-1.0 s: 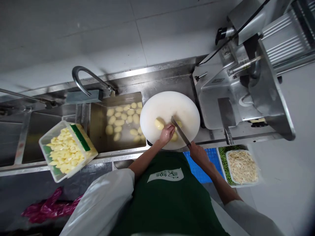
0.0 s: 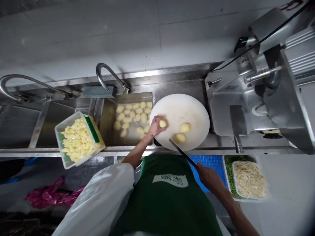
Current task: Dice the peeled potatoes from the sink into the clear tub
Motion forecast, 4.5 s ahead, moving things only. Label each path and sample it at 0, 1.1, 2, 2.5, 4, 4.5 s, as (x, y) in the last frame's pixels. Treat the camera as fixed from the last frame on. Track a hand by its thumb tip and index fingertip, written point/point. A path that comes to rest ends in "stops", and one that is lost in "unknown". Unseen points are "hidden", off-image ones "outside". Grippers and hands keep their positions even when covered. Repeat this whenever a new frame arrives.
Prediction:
steel cleaver with black handle: (186, 156) (178, 145) (182, 134) (179, 139) (176, 131) (173, 135)
large peeled potato: (163, 123) (163, 131) (169, 131) (166, 129) (150, 124) (158, 142)
left hand: (166, 128)/(165, 119) (167, 136)/(168, 134) (171, 132)/(172, 130) (170, 132)/(172, 132) (145, 117)/(155, 120) (162, 144)/(163, 139)
right hand: (198, 169)/(198, 170) (187, 158)/(188, 160) (188, 147)/(189, 149) (185, 151)/(186, 153) (180, 136)/(181, 135) (181, 146)/(182, 148)

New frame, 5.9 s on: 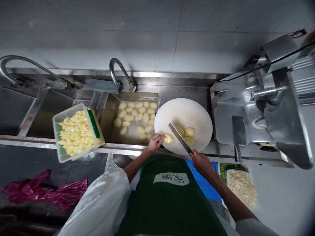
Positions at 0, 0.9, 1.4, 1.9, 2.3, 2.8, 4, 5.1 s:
steel cleaver with black handle: (182, 141) (178, 141) (175, 139) (170, 138) (168, 146) (181, 140) (175, 134) (172, 135)
peeled potato half: (179, 130) (179, 130) (179, 130) (179, 130) (182, 131) (168, 116) (167, 134) (165, 134)
left hand: (164, 138)/(165, 138) (168, 142)/(168, 141) (166, 142)/(167, 142) (162, 130)/(162, 129) (180, 135)/(185, 135) (168, 121)/(170, 117) (164, 138)/(164, 136) (164, 138)/(164, 136)
right hand: (191, 154)/(192, 156) (183, 153)/(184, 156) (180, 153)/(181, 154) (177, 152)/(178, 153) (175, 154)/(176, 154) (186, 153)/(186, 154) (179, 147)/(181, 149) (178, 150)/(179, 151)

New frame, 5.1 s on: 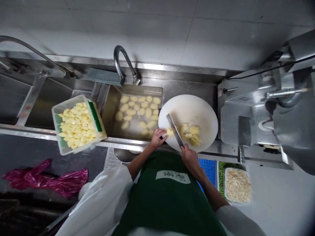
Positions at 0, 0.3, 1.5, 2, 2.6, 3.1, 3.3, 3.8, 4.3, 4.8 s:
steel cleaver with black handle: (176, 132) (174, 134) (183, 146) (182, 146) (180, 149) (201, 152) (201, 150) (210, 153) (197, 139) (193, 135)
pile of potato chunks: (192, 134) (192, 134) (192, 134) (192, 134) (192, 134) (190, 131) (190, 129) (190, 135) (193, 132) (191, 128)
left hand: (168, 135)/(168, 133) (166, 135)/(166, 135) (168, 135)/(168, 135) (170, 136)/(169, 135) (169, 137)/(169, 136) (184, 152)/(189, 142) (180, 148)/(188, 135) (189, 146)/(193, 129) (200, 145)/(200, 131) (199, 143)/(197, 128)
right hand: (182, 148)/(183, 150) (180, 148)/(180, 150) (189, 161)/(191, 164) (188, 160)/(189, 163) (188, 165)/(190, 167) (205, 162)/(204, 159) (212, 163)/(211, 157) (211, 160)/(210, 166) (195, 149)/(196, 153) (190, 147)/(189, 149)

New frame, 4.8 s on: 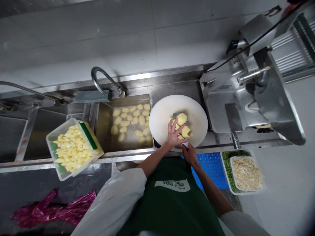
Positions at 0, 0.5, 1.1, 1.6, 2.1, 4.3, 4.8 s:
steel cleaver with black handle: (183, 132) (113, 136) (121, 135) (214, 157) (213, 150) hidden (178, 132)
pile of potato chunks: (182, 126) (107, 129) (68, 150) hidden hidden hidden hidden
small potato chunk: hidden (190, 134) (190, 134) (190, 134) (172, 131) hidden hidden
left hand: (189, 139)/(184, 125) (117, 136)/(103, 128) (72, 144)/(63, 144) (162, 128)/(166, 127) (175, 132)/(174, 131) (144, 130)/(143, 129) (141, 123)/(138, 118)
right hand: (182, 145)/(183, 147) (116, 145)/(122, 147) (125, 144)/(132, 145) (211, 170)/(213, 174) (215, 163)/(215, 167) unknown

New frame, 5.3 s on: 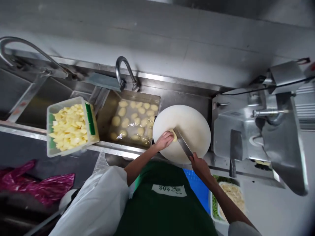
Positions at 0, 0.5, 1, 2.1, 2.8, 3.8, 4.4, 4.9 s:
steel cleaver with black handle: (185, 146) (183, 148) (178, 140) (186, 139) (183, 137) (188, 136) (200, 145) (199, 144)
oval peeled potato: (173, 135) (171, 133) (172, 136) (177, 134) (178, 133) (181, 135) (185, 133) (188, 137)
left hand: (173, 140)/(175, 137) (173, 138)/(175, 137) (172, 135)/(174, 134) (176, 136)/(176, 136) (176, 135)/(177, 135) (183, 136)/(184, 132) (185, 137)/(187, 133) (185, 140)/(184, 136)
right hand: (191, 157)/(191, 158) (190, 164)/(190, 165) (183, 153)/(184, 154) (191, 154)/(191, 154) (192, 151)/(192, 151) (198, 147)/(198, 148) (204, 159)/(204, 160) (203, 159)/(202, 160)

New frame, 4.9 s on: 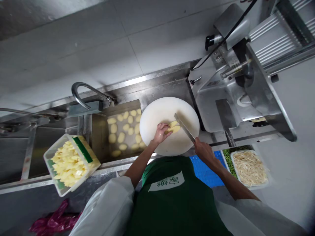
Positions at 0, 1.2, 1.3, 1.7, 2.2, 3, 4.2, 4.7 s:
steel cleaver with black handle: (187, 130) (170, 122) (172, 123) (164, 124) (155, 127) (151, 131) (185, 130) (134, 135)
oval peeled potato: (174, 127) (165, 129) (164, 130) (160, 137) (158, 138) (155, 139) (179, 123) (126, 130)
left hand: (172, 132)/(171, 128) (160, 131)/(164, 125) (160, 134)/(165, 128) (158, 142)/(156, 140) (157, 143)/(158, 142) (156, 143)/(158, 142) (185, 130)/(185, 121) (133, 130)/(129, 124)
right hand: (194, 143)/(195, 143) (177, 134)/(178, 133) (178, 133)/(180, 133) (172, 140)/(174, 139) (164, 138)/(165, 137) (160, 141)/(162, 141) (185, 139)/(187, 141) (137, 145)/(142, 145)

